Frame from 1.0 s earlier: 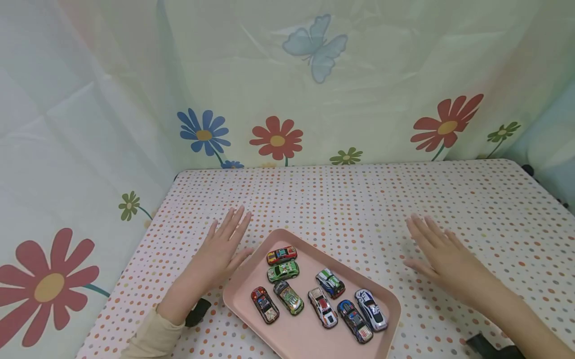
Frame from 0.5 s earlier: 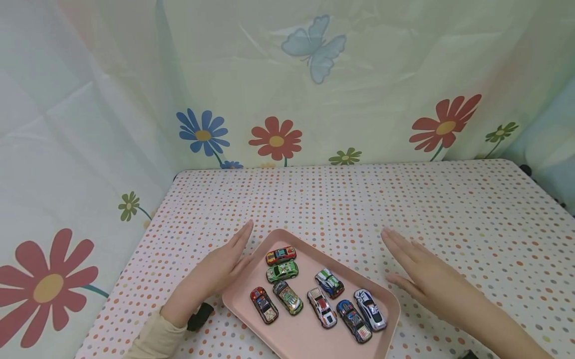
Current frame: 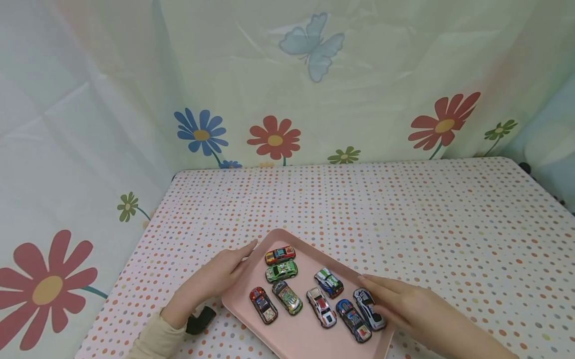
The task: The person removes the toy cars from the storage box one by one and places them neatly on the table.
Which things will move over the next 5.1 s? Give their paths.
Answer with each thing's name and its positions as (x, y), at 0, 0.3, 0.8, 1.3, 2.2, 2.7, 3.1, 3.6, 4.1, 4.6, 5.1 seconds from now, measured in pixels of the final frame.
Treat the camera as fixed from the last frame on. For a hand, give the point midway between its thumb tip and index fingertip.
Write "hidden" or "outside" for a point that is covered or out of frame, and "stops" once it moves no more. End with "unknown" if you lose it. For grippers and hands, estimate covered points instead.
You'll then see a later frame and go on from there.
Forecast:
white and blue toy car: (369, 309) (368, 310) (363, 307) (360, 305) (363, 254) (348, 241) stops
right hand: (377, 291) (376, 307) (374, 319) (375, 310) (376, 259) (360, 242) (358, 247) (361, 249) (359, 245) (343, 269) (337, 283)

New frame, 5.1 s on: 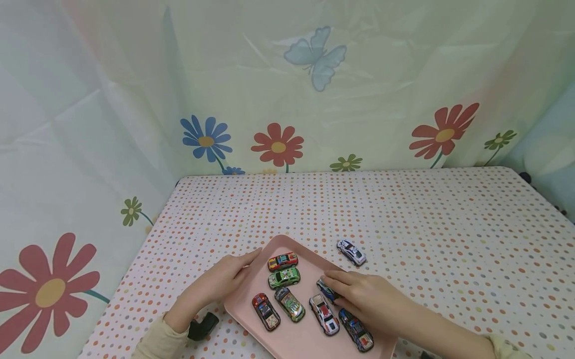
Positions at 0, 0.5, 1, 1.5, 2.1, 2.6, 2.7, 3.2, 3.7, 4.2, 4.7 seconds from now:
blue toy car with green and white stripes: (328, 290) (327, 291) (325, 287) (327, 286) (344, 253) (363, 237) (364, 237) (363, 240) stops
right hand: (340, 290) (338, 293) (336, 289) (338, 288) (356, 254) (374, 238) (375, 238) (374, 240) (373, 243) (373, 243) (379, 251)

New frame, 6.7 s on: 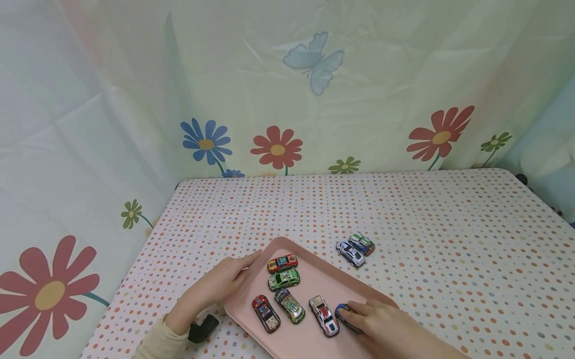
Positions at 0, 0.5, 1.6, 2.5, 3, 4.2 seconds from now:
dark blue toy car: (349, 319) (350, 304) (371, 247) (375, 230) (373, 232) (375, 236)
right hand: (354, 339) (357, 326) (386, 252) (388, 232) (387, 234) (384, 237)

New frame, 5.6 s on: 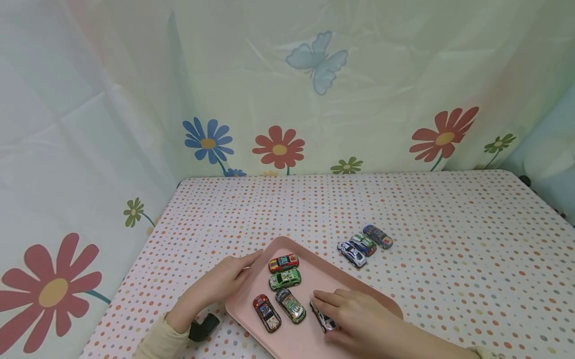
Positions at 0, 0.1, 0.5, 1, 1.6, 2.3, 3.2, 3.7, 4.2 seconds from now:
white and red toy car: (322, 315) (322, 315) (324, 314) (326, 310) (340, 280) (374, 240) (393, 227) stops
right hand: (330, 318) (330, 319) (332, 317) (336, 309) (351, 280) (384, 245) (401, 227) stops

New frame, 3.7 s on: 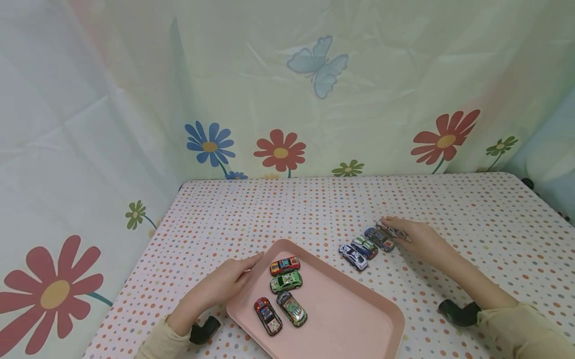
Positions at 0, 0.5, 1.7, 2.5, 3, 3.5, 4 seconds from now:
right hand: (400, 231) (400, 233) (393, 226) (311, 256) (293, 294) (293, 311) (297, 313)

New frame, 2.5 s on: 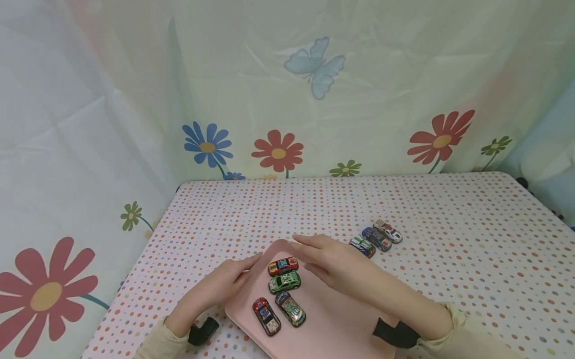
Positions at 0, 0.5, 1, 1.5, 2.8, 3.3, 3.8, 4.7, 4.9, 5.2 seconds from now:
green and silver patterned toy car: (290, 308) (290, 308) (284, 307) hidden (292, 299) (313, 268) (367, 232) (388, 263) (387, 270) (382, 277)
right hand: (309, 255) (292, 294) (291, 311) (295, 313) (303, 300) (325, 265) (376, 234) (399, 264) (396, 271) (392, 277)

